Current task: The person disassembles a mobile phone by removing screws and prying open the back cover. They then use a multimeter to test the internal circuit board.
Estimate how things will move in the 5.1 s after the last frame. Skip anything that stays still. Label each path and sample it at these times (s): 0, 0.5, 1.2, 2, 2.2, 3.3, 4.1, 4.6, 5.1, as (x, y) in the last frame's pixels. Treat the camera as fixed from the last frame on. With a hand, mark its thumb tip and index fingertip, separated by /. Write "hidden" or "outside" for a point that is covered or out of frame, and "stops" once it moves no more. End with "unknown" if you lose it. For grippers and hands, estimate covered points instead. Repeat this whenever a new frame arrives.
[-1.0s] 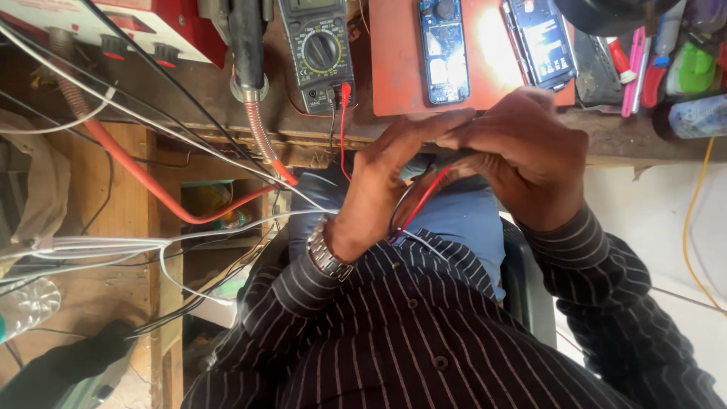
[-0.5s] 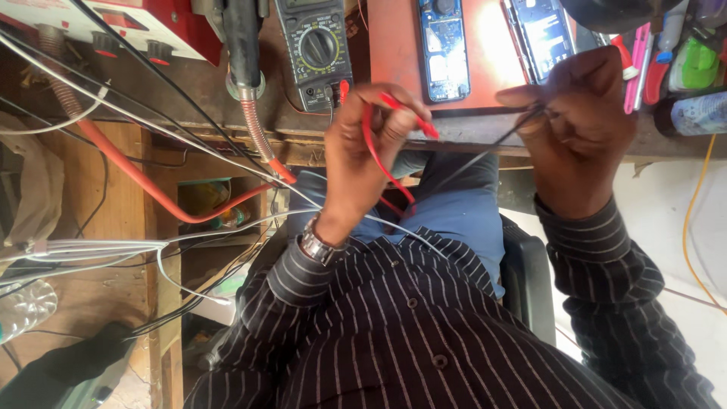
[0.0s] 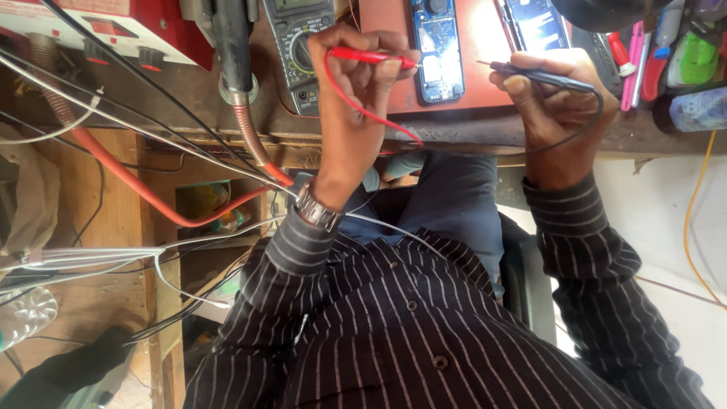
red multimeter probe: (370, 57) (403, 45) (400, 53) (408, 51) (413, 49) (406, 51) stops
black multimeter probe: (536, 76) (531, 68) (519, 73) (522, 70) (523, 68) (530, 68) (522, 72) (520, 73) (530, 70)
left hand: (391, 59)/(367, 44) (426, 56)/(411, 39) (424, 60)/(411, 50) stops
right hand: (515, 75)/(524, 63) (505, 64)/(503, 68) (494, 74)/(489, 79) (495, 67)/(492, 74) (496, 66)/(493, 71) (502, 64)/(498, 73) (496, 70)/(491, 75) (497, 71)/(491, 76) (504, 67)/(498, 76)

